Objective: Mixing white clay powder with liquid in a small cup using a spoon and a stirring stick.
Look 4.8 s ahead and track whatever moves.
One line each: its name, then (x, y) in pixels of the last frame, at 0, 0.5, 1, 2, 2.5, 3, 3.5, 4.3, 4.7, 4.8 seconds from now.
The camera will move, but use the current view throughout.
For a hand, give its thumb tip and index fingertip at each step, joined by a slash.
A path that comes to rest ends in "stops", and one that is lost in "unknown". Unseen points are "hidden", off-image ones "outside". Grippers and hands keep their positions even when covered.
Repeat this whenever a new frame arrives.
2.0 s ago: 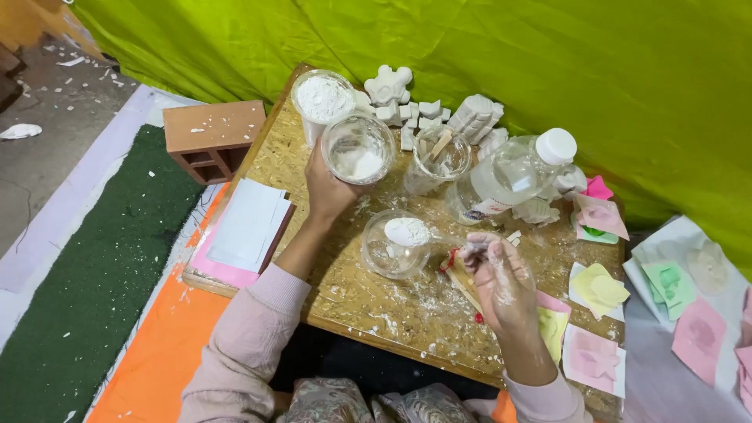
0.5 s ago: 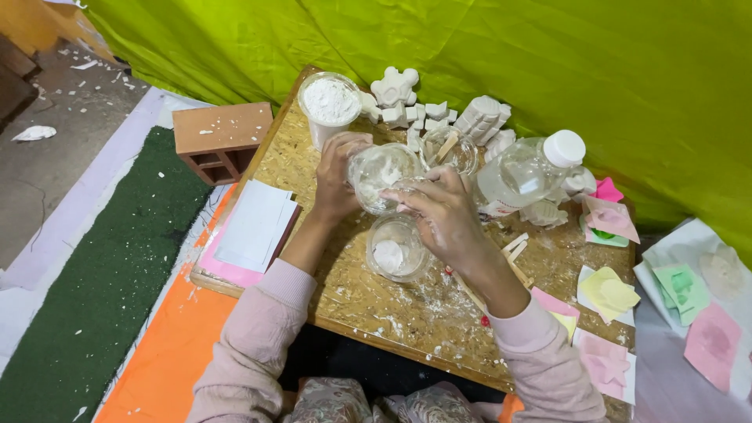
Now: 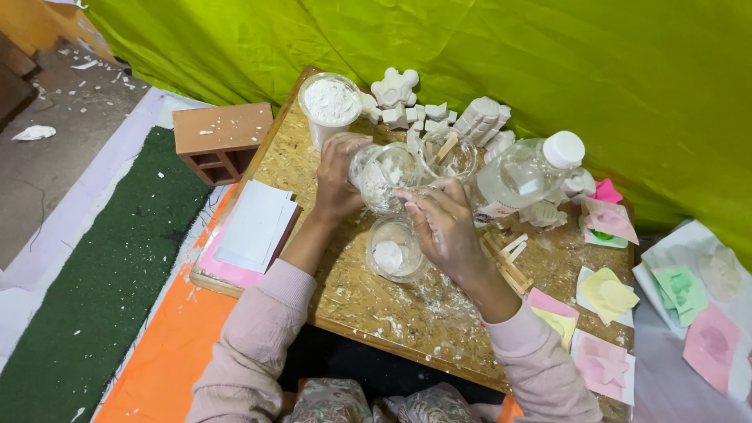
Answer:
clear plastic cup with a little powder: (383, 177) (386, 173) (390, 163) (379, 162) (359, 150) (354, 150) (367, 164) (380, 196) stops
clear plastic spoon: (392, 190) (398, 185) (401, 175) (416, 180) (430, 243) (427, 254) (453, 206) (387, 199) (390, 212) (391, 201)
left hand: (396, 174)/(373, 141) (394, 169)/(379, 141) (384, 169)/(377, 131) (392, 164)/(362, 137) (382, 157)/(349, 134) (387, 174)/(356, 136) (390, 170)/(358, 138) (392, 175)/(372, 149) stops
right hand: (412, 203)/(399, 193) (428, 200)/(410, 193) (441, 182)/(420, 173) (478, 197)/(457, 184) (486, 261)/(461, 253) (466, 285)/(452, 272) (542, 229)/(521, 223) (411, 211)/(403, 206) (410, 226)/(406, 224) (414, 217)/(407, 211)

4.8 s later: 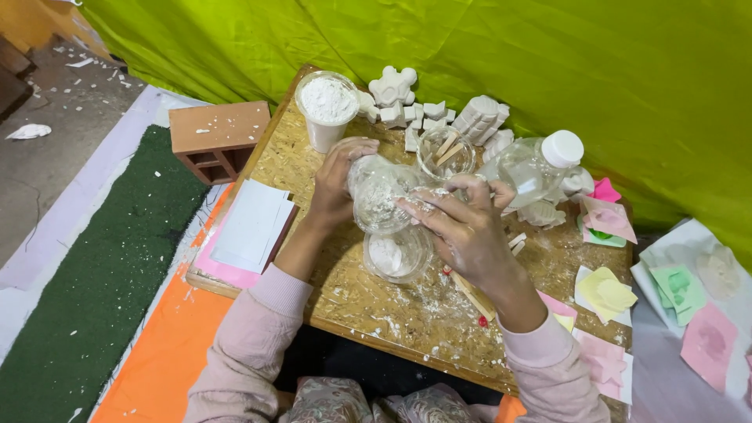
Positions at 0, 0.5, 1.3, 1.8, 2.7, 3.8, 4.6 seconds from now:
clear plastic cup with a little powder: (382, 194) (383, 174) (387, 161) (384, 166) (386, 173) (365, 158) (376, 178)
clear plastic spoon: (390, 201) (402, 190) (404, 174) (412, 178) (423, 185) (417, 255) (415, 258)
left hand: (392, 175)/(376, 150) (383, 163)/(369, 140) (366, 161)/(369, 124) (383, 166)/(363, 138) (391, 170)/(369, 148) (381, 173)/(347, 132) (391, 185)/(361, 139)
right hand: (413, 217)/(407, 211) (423, 206)/(411, 196) (440, 181)/(422, 172) (464, 188)/(443, 176) (479, 201)/(459, 186) (456, 283)/(441, 269) (444, 280)/(430, 270)

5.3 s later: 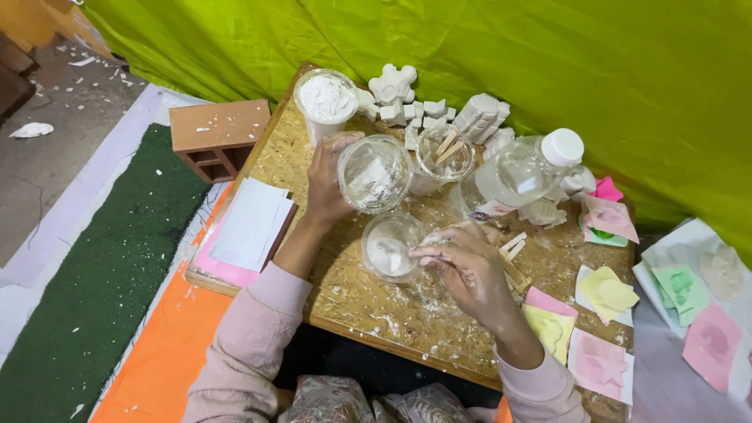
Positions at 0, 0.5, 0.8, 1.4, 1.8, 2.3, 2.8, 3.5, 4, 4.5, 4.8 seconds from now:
clear plastic cup with a little powder: (374, 174) (374, 175) (375, 177) (371, 155) (371, 147) (372, 144) stops
clear plastic spoon: (405, 254) (406, 252) (406, 257) (411, 144) (391, 129) (391, 127) (392, 122) stops
small clear mixing cup: (394, 247) (394, 247) (394, 247) (394, 247) (394, 247) (394, 247) (394, 247) (394, 247) (407, 250) (426, 265) (443, 265)
wooden stirring stick: hidden hidden hidden hidden hidden hidden (442, 149) (470, 174) (422, 248) (430, 258) (444, 263)
left hand: (388, 177)/(359, 141) (391, 178)/(360, 139) (392, 180)/(362, 141) (400, 181)/(368, 143) (399, 165)/(361, 129) (398, 176)/(358, 131) (383, 177)/(357, 142) (339, 255)/(352, 208) (393, 283)/(403, 224) (419, 298)/(433, 242) (428, 300)/(440, 243)
right hand: (426, 260)/(418, 255) (429, 260)/(422, 257) (431, 256)/(424, 255) (449, 143)/(457, 111) (466, 163)/(463, 165) (466, 145)/(460, 150) (469, 137)/(466, 139) (532, 147)/(513, 144) (460, 235)/(446, 238) (435, 241)/(435, 244) (449, 249)/(442, 249)

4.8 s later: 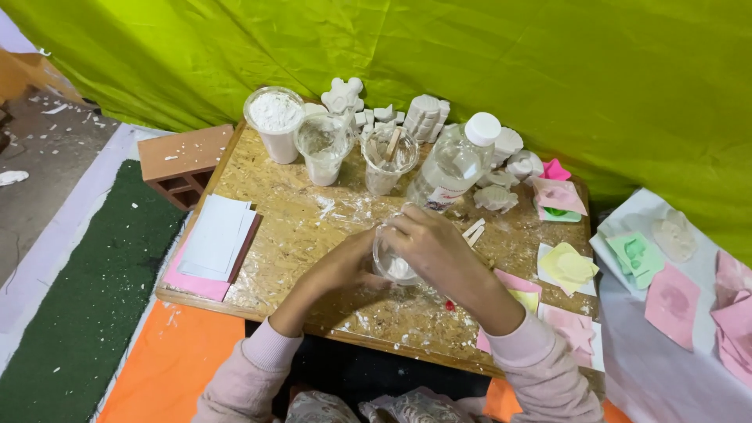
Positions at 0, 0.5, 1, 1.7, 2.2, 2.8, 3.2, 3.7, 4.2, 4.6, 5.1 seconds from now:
wooden stirring stick: (392, 250) (408, 245) (420, 251) hidden hidden hidden hidden (393, 241) stops
clear plastic bottle: (450, 168) (450, 168) (456, 169) (459, 172) (459, 172) (459, 172) (460, 169) (482, 193) (487, 301) (489, 314) (494, 286)
white bottle cap: (483, 128) (483, 128) (482, 133) (485, 132) (485, 132) (485, 132) (483, 134) (503, 155) (502, 278) (500, 286) (532, 250)
left hand: (389, 291)/(395, 235) (377, 284)/(374, 214) (407, 257)/(417, 227) (402, 239)/(413, 218) (406, 232)/(410, 215) (400, 238)/(399, 224) (397, 239)/(394, 230) (419, 209)/(418, 184) (495, 290)/(513, 263) (510, 317)/(504, 253) (452, 183)/(453, 154)
right hand: (395, 237)/(389, 238) (481, 173)/(517, 157) (421, 189)/(477, 152) (431, 287)/(450, 253) (452, 259)/(470, 235) (435, 193)/(501, 162) (431, 184)/(481, 149) (453, 207)/(511, 164) (457, 326)/(499, 265) (454, 337)/(506, 281) (464, 300)/(528, 257)

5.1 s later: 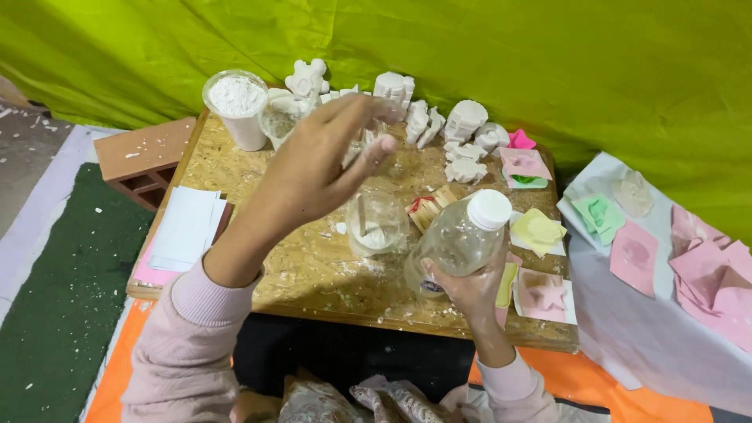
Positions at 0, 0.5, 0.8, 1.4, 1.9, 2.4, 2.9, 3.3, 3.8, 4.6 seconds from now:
clear plastic cup with a little powder: (280, 122) (280, 122) (284, 119) (270, 160) (302, 203) (329, 170) (360, 139) (360, 143) (363, 139) (300, 112)
clear plastic spoon: (305, 106) (305, 106) (305, 102) (301, 140) (318, 204) (337, 177) (382, 144) (391, 148) (399, 154) (412, 176)
clear plastic bottle: (456, 248) (445, 250) (443, 251) (438, 260) stops
white bottle cap: (489, 209) (482, 228) (489, 231) (481, 228) (470, 224) stops
left hand: (393, 137)/(395, 111) (297, 166)/(261, 137) (313, 146)/(266, 116) (310, 175)/(254, 135) (327, 203)/(283, 173) (347, 182)/(316, 142) (362, 172)/(352, 100) (363, 156)/(346, 110) (368, 149)/(351, 106) (332, 138)/(280, 76)
right hand: (428, 263)/(485, 217) (415, 266)/(474, 225) (430, 280)/(485, 237) (384, 168)/(380, 129) (355, 219)/(351, 211) (359, 185)/(360, 196) (418, 145)/(409, 141) (440, 145)/(431, 144) (447, 146)/(436, 143) (462, 167)/(453, 165)

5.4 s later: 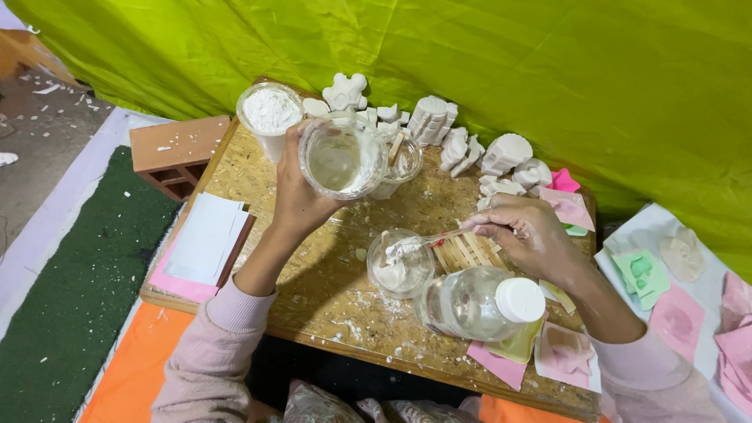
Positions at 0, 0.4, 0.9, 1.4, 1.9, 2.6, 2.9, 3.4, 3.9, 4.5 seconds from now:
clear plastic cup with a little powder: (341, 157) (342, 160) (345, 172) (317, 149) (330, 143) (330, 145) (330, 153) stops
clear plastic spoon: (432, 239) (436, 237) (414, 175) (313, 126) (325, 108) (321, 116) stops
clear plastic bottle: (470, 303) (470, 303) (470, 303) (470, 303) (470, 303) (468, 304) (469, 302) (482, 300) (488, 303) (480, 296)
white bottle cap: (519, 300) (519, 300) (519, 300) (519, 300) (519, 300) (516, 299) (516, 296) (486, 264) (474, 267) (334, 210)
left hand: (367, 183)/(322, 121) (373, 188)/(325, 124) (377, 202)/(334, 135) (354, 167)/(310, 116) (355, 169)/(318, 121) (354, 165)/(314, 132) (335, 220)/(293, 173) (439, 275)/(480, 283) (479, 285)/(468, 234) (326, 211)/(346, 193)
right hand: (475, 230)/(467, 227) (483, 223)/(471, 221) (477, 167)/(466, 162) (423, 143)/(418, 107) (579, 201)/(584, 165) (450, 345)/(501, 298) (436, 320)/(489, 289) (460, 338)/(502, 278) (469, 348)/(508, 288) (473, 347)/(501, 298)

